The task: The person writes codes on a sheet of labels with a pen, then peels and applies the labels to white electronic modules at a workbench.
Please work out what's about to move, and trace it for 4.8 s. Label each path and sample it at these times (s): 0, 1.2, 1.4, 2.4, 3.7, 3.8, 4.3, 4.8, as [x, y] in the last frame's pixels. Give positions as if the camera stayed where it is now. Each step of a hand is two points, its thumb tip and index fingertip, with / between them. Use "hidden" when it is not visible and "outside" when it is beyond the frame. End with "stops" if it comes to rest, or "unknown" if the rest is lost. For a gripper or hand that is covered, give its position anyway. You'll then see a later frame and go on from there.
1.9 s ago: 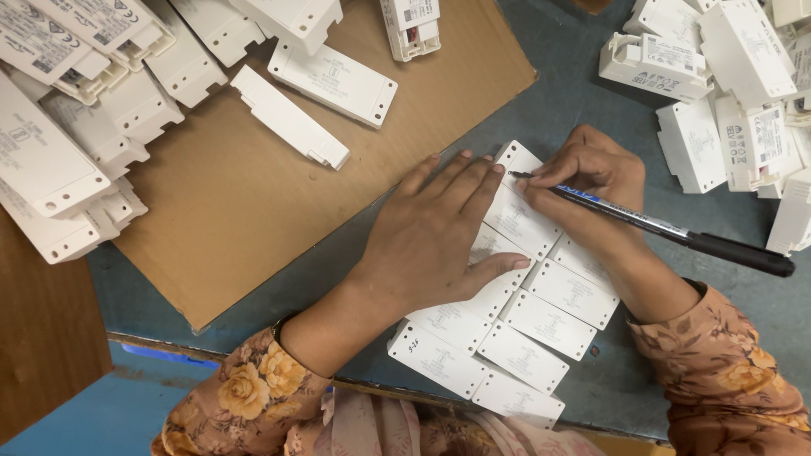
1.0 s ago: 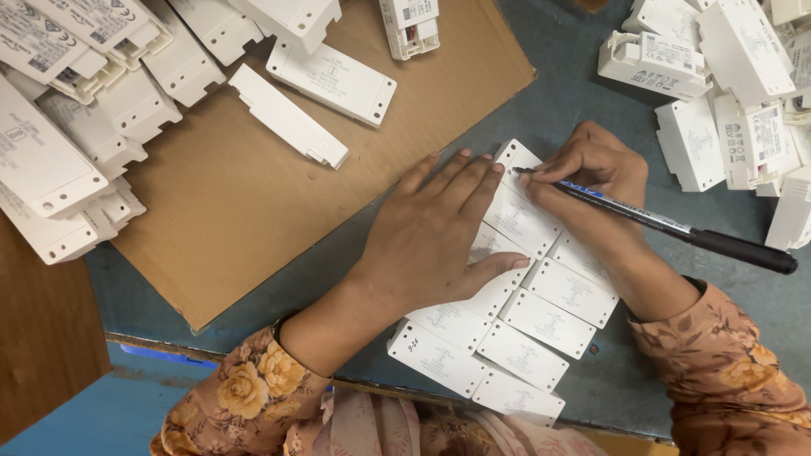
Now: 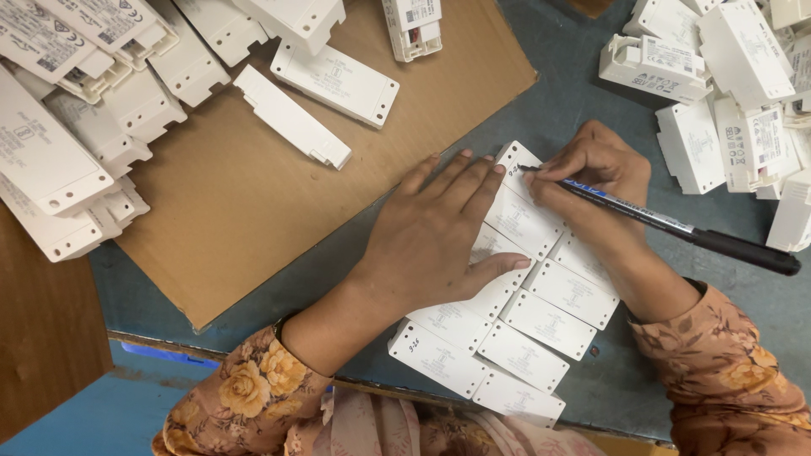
black marker pen: [663, 223] [679, 381] [617, 410] [614, 444] [621, 445] stops
white electronic module: [437, 358] [440, 331] [416, 304] [407, 312] stops
white electronic module: [450, 322] [440, 280] [435, 269] [433, 278] stops
white electronic module: [485, 294] [463, 255] [467, 244] stops
white electronic module: [498, 248] [487, 223] [494, 214] stops
white electronic module: [518, 219] [514, 196] [519, 185] stops
white electronic module: [531, 176] [539, 159] [546, 147] [558, 164] stops
left hand: [523, 262]/[489, 168] [470, 343]/[471, 331] [455, 322]/[455, 312] [467, 370]/[479, 361] stops
right hand: [533, 179]/[548, 178] [574, 315]/[563, 307] [530, 343]/[536, 340] [497, 369]/[523, 380] [504, 368]/[527, 377] [503, 369]/[525, 377] [504, 367]/[525, 375] [508, 362]/[529, 373]

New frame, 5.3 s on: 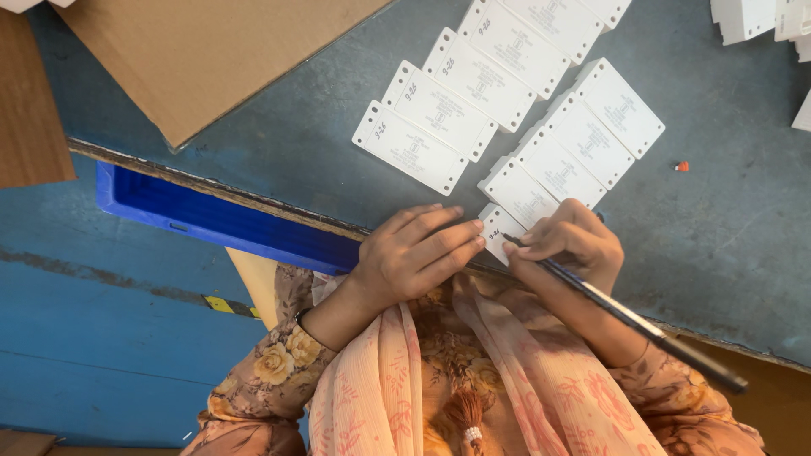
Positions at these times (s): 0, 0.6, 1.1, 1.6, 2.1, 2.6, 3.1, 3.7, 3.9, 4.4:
black marker pen: [623, 313] [623, 272] [626, 278] stops
left hand: [470, 251]/[481, 235] [508, 272]/[482, 199] [509, 287]/[482, 204] [508, 284]/[482, 207] stops
right hand: [511, 247]/[533, 257] [507, 211]/[531, 217] [506, 218]/[532, 221] [508, 218]/[534, 223] [509, 218]/[534, 222] [509, 221]/[534, 225] [509, 219]/[534, 223] stops

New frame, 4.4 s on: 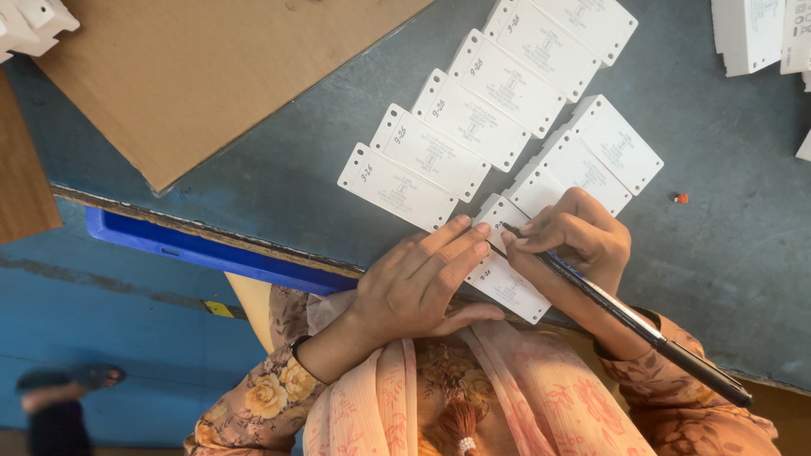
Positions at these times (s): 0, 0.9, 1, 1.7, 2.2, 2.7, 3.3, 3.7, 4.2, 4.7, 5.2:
black marker pen: [625, 313] [630, 314] [626, 315] [668, 289] [657, 292] [654, 297] [659, 297] [657, 296] [655, 295] [656, 293] [690, 281]
left hand: [504, 312]/[479, 244] [503, 312]/[478, 243] [503, 312]/[478, 243] [503, 314]/[477, 236] [526, 312]/[509, 205] [524, 313]/[505, 206] [524, 313]/[501, 205] [522, 313]/[499, 205] [522, 315]/[501, 206] [524, 315]/[500, 205] [527, 311]/[504, 200]
right hand: [506, 240]/[531, 248] [508, 239]/[533, 249] [509, 238]/[534, 249] [529, 224]/[552, 230] [533, 228]/[559, 232] [529, 231]/[556, 235] [530, 233]/[555, 236] [529, 229]/[557, 235] [530, 225]/[559, 231] [534, 218]/[560, 227] [554, 213]/[583, 223]

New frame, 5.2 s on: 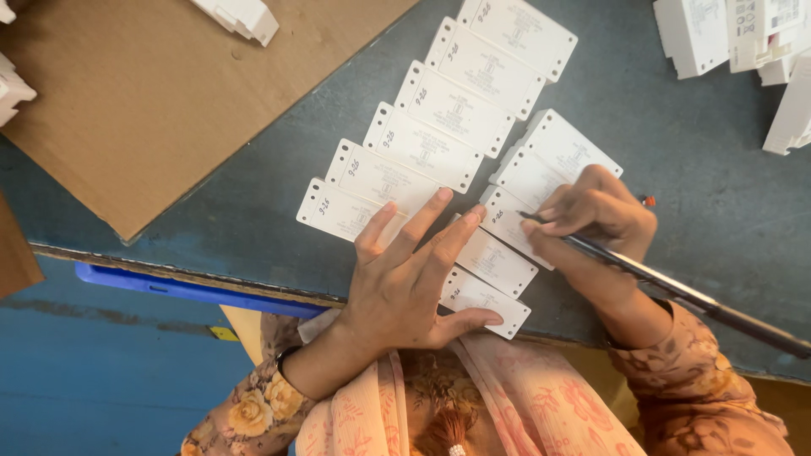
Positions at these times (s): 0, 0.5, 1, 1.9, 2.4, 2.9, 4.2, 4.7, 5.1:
black marker pen: [664, 282] [654, 263] [658, 271] [660, 272] [655, 272] [670, 267] [687, 234] [686, 242] [683, 243]
left hand: [506, 323]/[473, 215] [534, 296]/[502, 182] [532, 298]/[497, 188] [531, 302]/[497, 190] [531, 303]/[498, 191] [532, 301]/[495, 191] [553, 268]/[532, 144] [548, 268]/[528, 157] [548, 271]/[526, 157]
right hand: [528, 222]/[556, 231] [522, 204]/[548, 208] [522, 211]/[549, 213] [523, 211]/[550, 214] [523, 206]/[551, 211] [528, 199]/[558, 209] [542, 175]/[569, 178] [543, 183]/[570, 187] [544, 186]/[570, 188]

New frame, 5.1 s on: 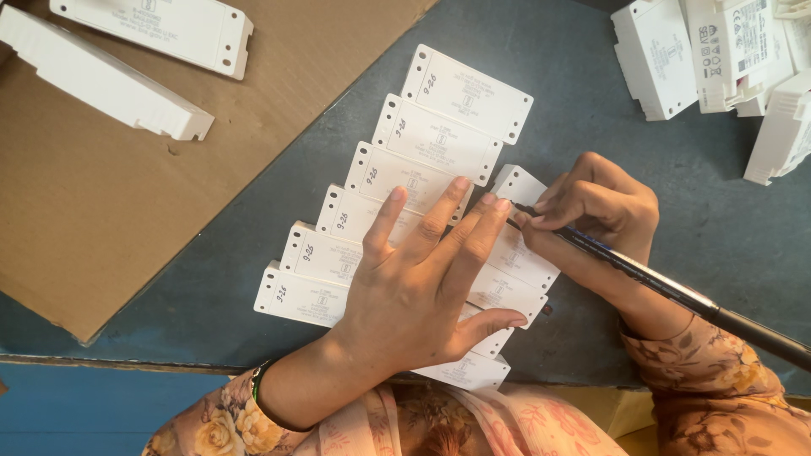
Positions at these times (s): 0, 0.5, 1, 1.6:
right hand: [522, 223]/[548, 227] [524, 222]/[549, 226] [522, 216]/[548, 222] [526, 207]/[554, 215]

